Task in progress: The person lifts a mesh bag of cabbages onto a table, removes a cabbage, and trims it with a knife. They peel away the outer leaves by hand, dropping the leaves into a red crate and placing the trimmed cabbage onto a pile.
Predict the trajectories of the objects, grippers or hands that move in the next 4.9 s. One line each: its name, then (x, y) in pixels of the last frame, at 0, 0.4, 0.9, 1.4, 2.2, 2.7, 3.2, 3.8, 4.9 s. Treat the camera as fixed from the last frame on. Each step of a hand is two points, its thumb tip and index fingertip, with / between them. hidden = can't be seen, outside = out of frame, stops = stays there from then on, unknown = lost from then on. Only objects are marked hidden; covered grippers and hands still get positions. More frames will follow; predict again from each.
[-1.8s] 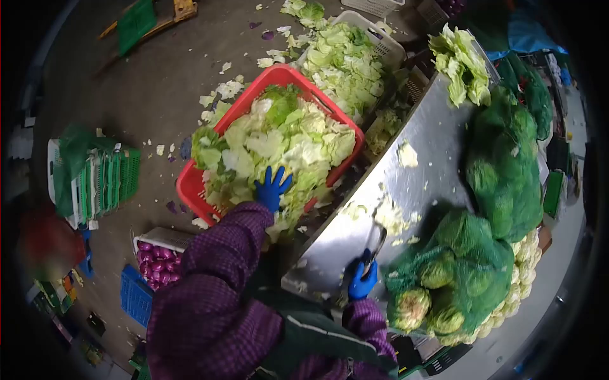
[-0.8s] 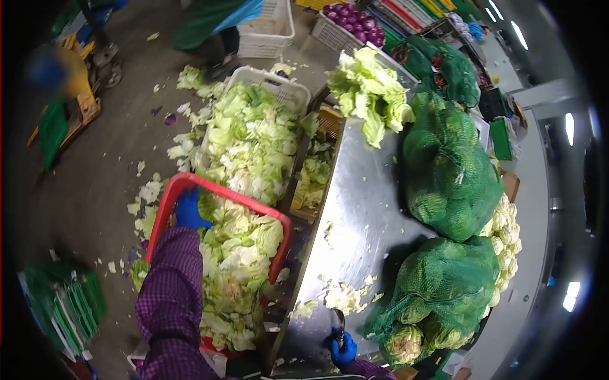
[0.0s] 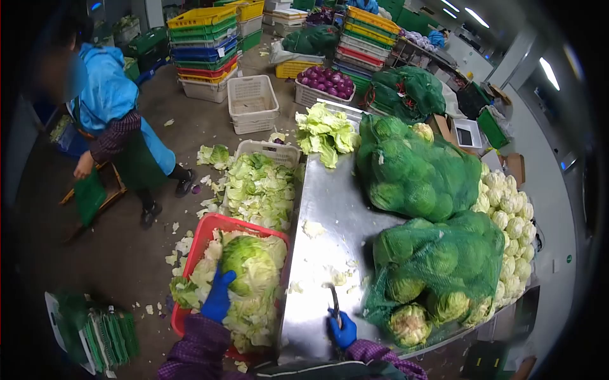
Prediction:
cabbage head: (249, 265) (310, 317) (339, 319) (328, 324) (321, 331) (325, 317) (324, 311) (318, 317) (321, 320)
curved knife with wooden handle: (336, 305) (340, 308) (358, 301) (351, 306) (340, 326) (342, 323) (334, 311) (331, 290) (347, 310)
left hand: (236, 276)/(229, 258) (291, 325)/(304, 321) (331, 340)/(325, 305) (331, 327)/(316, 299) (323, 345)/(301, 317) (334, 322)/(310, 295) (332, 313)/(309, 288) (321, 326)/(303, 296) (328, 322)/(301, 304)
right hand: (330, 320)/(331, 312) (339, 324)/(330, 315) (352, 312)/(346, 308) (345, 313)/(338, 319) (342, 342)/(339, 330) (343, 335)/(343, 327) (337, 325)/(338, 320) (330, 305)/(324, 297) (348, 318)/(351, 296)

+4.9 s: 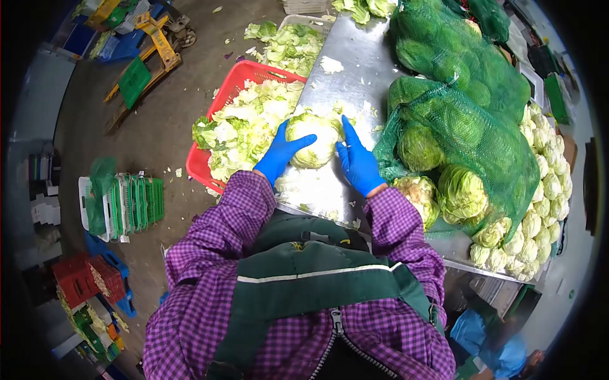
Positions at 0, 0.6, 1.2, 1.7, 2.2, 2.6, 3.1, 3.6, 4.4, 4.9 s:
cabbage head: (311, 140) (308, 148) (313, 145) (310, 152) (311, 142) (297, 142) (312, 137) (309, 141) (317, 145) (308, 151)
curved knife with wooden handle: (341, 135) (352, 153) (324, 119) (359, 144) (332, 133) (353, 143) (332, 146) (359, 126) (351, 113) (384, 138)
left hand: (315, 138)/(297, 120) (308, 152)/(292, 122) (322, 144)/(309, 116) (317, 170)/(284, 135) (317, 157)/(302, 120) (297, 158)/(270, 129) (324, 155)/(296, 114) (312, 164)/(291, 118) (314, 173)/(300, 125) (311, 159)/(299, 126)
right hand: (340, 145)/(349, 121) (351, 158)/(348, 156) (328, 133)/(331, 115) (355, 150)/(358, 144) (334, 144)/(340, 124) (351, 152)/(349, 149) (326, 152)/(335, 126) (359, 136)/(365, 129) (351, 126)/(355, 119) (374, 145)/(383, 138)

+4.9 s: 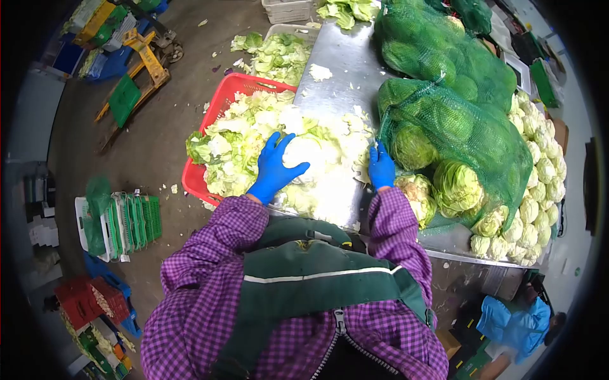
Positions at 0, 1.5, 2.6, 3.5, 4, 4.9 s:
cabbage head: (304, 159) (314, 170) (295, 164) (294, 157) (284, 148) (277, 138)
curved knife with wooden handle: (377, 141) (338, 130) (365, 140) (328, 132) (313, 128) (328, 126)
left hand: (307, 166)/(293, 135) (307, 191)/(316, 154) (299, 167)/(286, 140) (276, 146)/(278, 137) (258, 145)/(265, 136) (242, 141)/(273, 132)
right hand: (367, 148)/(376, 140) (332, 157)/(341, 145) (346, 156)/(349, 156) (314, 163)/(322, 157) (303, 157)/(315, 144) (309, 155)/(324, 135)

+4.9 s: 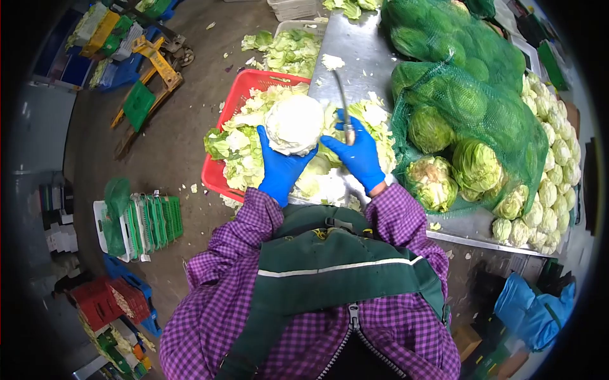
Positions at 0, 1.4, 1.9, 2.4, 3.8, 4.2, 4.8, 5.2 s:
cabbage head: (294, 124) (317, 149) (311, 146) (310, 144) (301, 162) (303, 152) stops
curved knife with wooden handle: (344, 108) (353, 128) (374, 106) (366, 110) (359, 116) (332, 134) (342, 117) (338, 149)
left hand: (260, 128)/(290, 119) (294, 148)/(300, 129) (287, 147)/(296, 127) (303, 158)/(295, 115) (297, 161)/(287, 143) (314, 172)/(290, 130) (302, 161)/(286, 129) (303, 165)/(289, 131)
right hand: (327, 137)/(341, 118) (340, 134)/(346, 126) (355, 134)/(357, 133) (350, 134)/(350, 127) (349, 130)/(354, 123) (319, 140)/(327, 130) (329, 148)/(339, 135) (331, 153)/(332, 140)

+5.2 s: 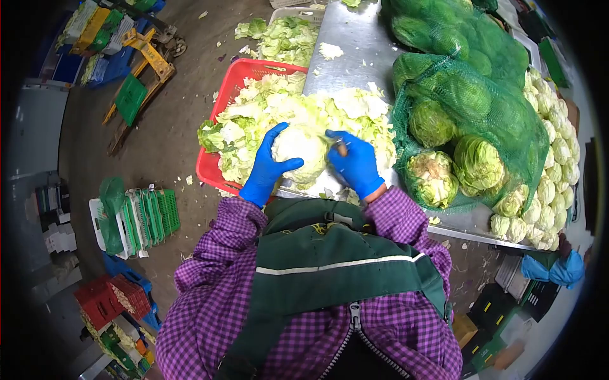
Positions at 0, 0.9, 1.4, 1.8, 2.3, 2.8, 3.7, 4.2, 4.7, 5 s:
cabbage head: (300, 153) (300, 155) (302, 156) (299, 151) (299, 157) (294, 137) (299, 135) (295, 128) (300, 136) (296, 135)
curved knife with wooden handle: (338, 144) (328, 127) (352, 128) (345, 126) (330, 124) (337, 113) (355, 112) (338, 106) (361, 126) (363, 117)
left hand: (302, 162)/(287, 125) (300, 176)/(288, 124) (305, 185)/(293, 127) (299, 178)/(282, 120) (290, 175)/(283, 124) (294, 160)/(274, 113) (302, 159)/(275, 112) (299, 146)/(271, 107) (282, 142)/(284, 121) (258, 131)/(288, 121)
right hand: (331, 149)/(332, 135) (328, 139)/(330, 123) (342, 133)/(342, 125) (334, 135)/(338, 123) (326, 147)/(327, 135) (327, 145)/(335, 141) (343, 137)/(343, 137) (319, 138)/(328, 125) (348, 145)/(348, 138) (342, 146)/(356, 126)

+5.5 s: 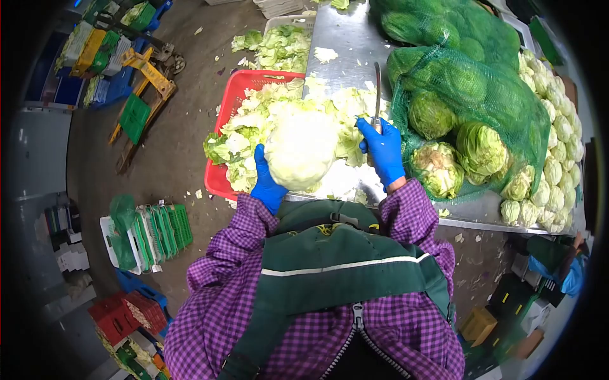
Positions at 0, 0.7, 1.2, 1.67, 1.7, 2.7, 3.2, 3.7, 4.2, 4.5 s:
cabbage head: (301, 150) (310, 138) (315, 136) (315, 131) (315, 131) (223, 137) (235, 132) (266, 129) (278, 128) (276, 132)
curved knife with wooden handle: (378, 103) (332, 136) (328, 142) (325, 131) (325, 131) (283, 119) (278, 125) (318, 126) (308, 110) (345, 82)
left hand: (258, 141)/(288, 130) (320, 154)/(295, 114) (324, 147)/(300, 112) (323, 140)/(300, 108) (323, 140)/(302, 109) (197, 147)/(220, 125) (200, 140)/(225, 121) (228, 127)/(261, 113) (243, 125)/(273, 116) (239, 129)/(276, 111)
right hand: (358, 120)/(358, 127) (336, 153)/(337, 141) (340, 156)/(340, 148) (340, 143)/(341, 138) (340, 144)/(340, 140) (276, 130)/(280, 112) (263, 131)/(265, 132) (291, 133)/(299, 103) (309, 130)/(305, 106) (334, 108)/(332, 97)

